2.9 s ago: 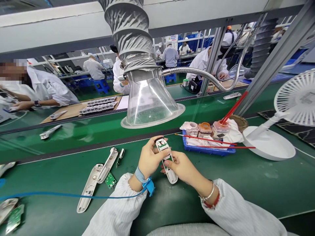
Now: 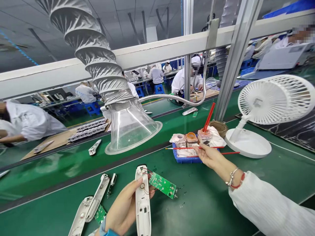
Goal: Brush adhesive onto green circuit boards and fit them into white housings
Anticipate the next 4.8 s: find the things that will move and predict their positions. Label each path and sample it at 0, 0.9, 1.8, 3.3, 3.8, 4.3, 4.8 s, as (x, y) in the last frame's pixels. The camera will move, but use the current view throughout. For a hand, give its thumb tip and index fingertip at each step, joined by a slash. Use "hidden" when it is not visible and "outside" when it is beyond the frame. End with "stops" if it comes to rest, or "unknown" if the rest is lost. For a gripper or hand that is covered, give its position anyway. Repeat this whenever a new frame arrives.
red-handled adhesive brush: (194, 148) (203, 197) (218, 147) (201, 151) (201, 145) (207, 145) (245, 163)
white housing with wired green circuit board: (143, 202) (140, 212) (131, 207) hidden hidden hidden hidden
white housing with wired green circuit board: (190, 111) (190, 111) (190, 111) (190, 111) (190, 111) (170, 100) (155, 176)
left hand: (144, 178)/(149, 175) (148, 179)/(154, 182) (136, 180)/(141, 176) unknown
right hand: (197, 138)/(194, 140) (223, 187)/(212, 186) (222, 138)/(222, 142) (208, 139)/(208, 145) (209, 139)/(206, 147) (216, 137)/(211, 145) (226, 158)/(232, 151)

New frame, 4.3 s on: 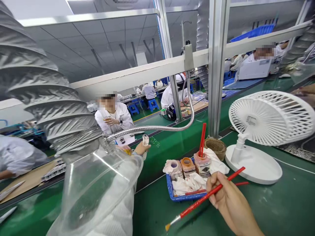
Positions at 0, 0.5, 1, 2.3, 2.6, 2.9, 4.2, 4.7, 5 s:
red-handled adhesive brush: (207, 197) outside hidden outside (193, 232) hidden (163, 235) outside outside
left hand: (151, 143)/(150, 141) (143, 222)/(145, 213) outside outside outside outside outside/(133, 217) (126, 225)/(137, 211) (129, 227)/(139, 212)
right hand: (216, 172)/(213, 182) (238, 228)/(244, 213) unknown

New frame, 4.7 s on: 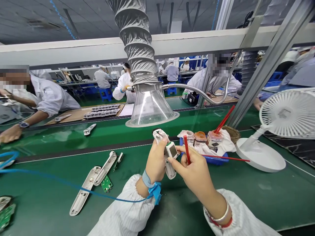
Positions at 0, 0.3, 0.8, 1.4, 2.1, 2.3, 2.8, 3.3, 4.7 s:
red-handled adhesive brush: (187, 151) (188, 156) (188, 161) (190, 177) (195, 170) (191, 175) (186, 177) (192, 153) (185, 157)
white housing with wired green circuit board: (165, 153) (166, 158) (167, 162) (163, 162) (169, 167) (169, 166) (168, 164) (169, 164) (162, 156)
left hand: (166, 136)/(169, 137) (166, 139)/(170, 137) (170, 144)/(168, 141) (171, 143)/(169, 145) (155, 145)/(164, 136) (153, 145)/(164, 138) (175, 154)/(164, 138) (171, 145)/(167, 140) (166, 141)/(160, 135)
right hand: (171, 158)/(172, 149) (171, 158)/(171, 151) (171, 160)/(172, 153) (172, 166)/(174, 157) (172, 165)/(173, 156) (171, 168)/(174, 157) (176, 166)/(175, 167) (174, 161)/(173, 151) (170, 164)/(170, 158)

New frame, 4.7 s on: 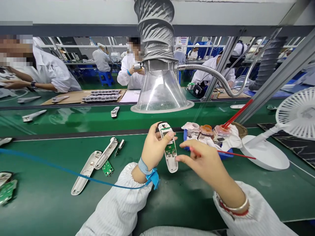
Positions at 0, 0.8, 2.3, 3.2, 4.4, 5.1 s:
red-handled adhesive brush: (194, 150) (192, 146) (191, 168) (181, 143) hidden (188, 136)
white housing with wired green circuit board: (168, 147) (170, 146) (167, 152) (166, 142) (167, 135) (177, 142)
left hand: (174, 132)/(166, 124) (173, 133)/(166, 123) (173, 134)/(162, 122) (172, 133)/(164, 122) (172, 124)/(168, 121) (179, 133)/(172, 115)
right hand: (176, 155)/(176, 150) (175, 154)/(178, 149) (181, 158)/(174, 164) (164, 152)/(167, 151) unknown

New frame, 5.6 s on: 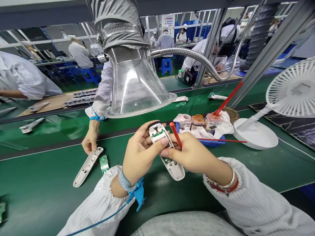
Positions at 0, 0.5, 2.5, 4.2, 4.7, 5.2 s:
red-handled adhesive brush: (177, 138) (175, 139) (265, 127) hidden hidden (233, 112)
white housing with wired green circuit board: (167, 151) (164, 150) hidden (29, 122) stops
white housing with wired green circuit board: (181, 99) (181, 99) hidden (139, 183) (139, 183) (135, 177)
left hand: (168, 139)/(160, 122) (162, 129)/(157, 119) unknown
right hand: (159, 152)/(166, 155) (156, 147)/(159, 147) (233, 126)/(221, 129) unknown

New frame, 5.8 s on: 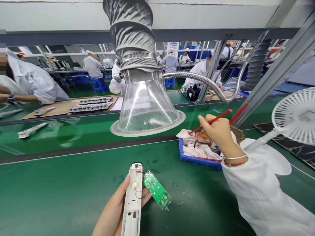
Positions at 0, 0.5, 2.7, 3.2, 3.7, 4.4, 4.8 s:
red-handled adhesive brush: (211, 122) (226, 137) hidden hidden (232, 152) (222, 166) (223, 164)
white housing with wired green circuit board: (133, 200) (135, 199) hidden (84, 122) stops
white housing with wired green circuit board: hidden hidden hidden hidden (111, 142) (129, 177) (127, 181)
left hand: (133, 178)/(141, 176) (136, 172)/(143, 170) unknown
right hand: (200, 118)/(211, 128) (208, 127)/(215, 138) unknown

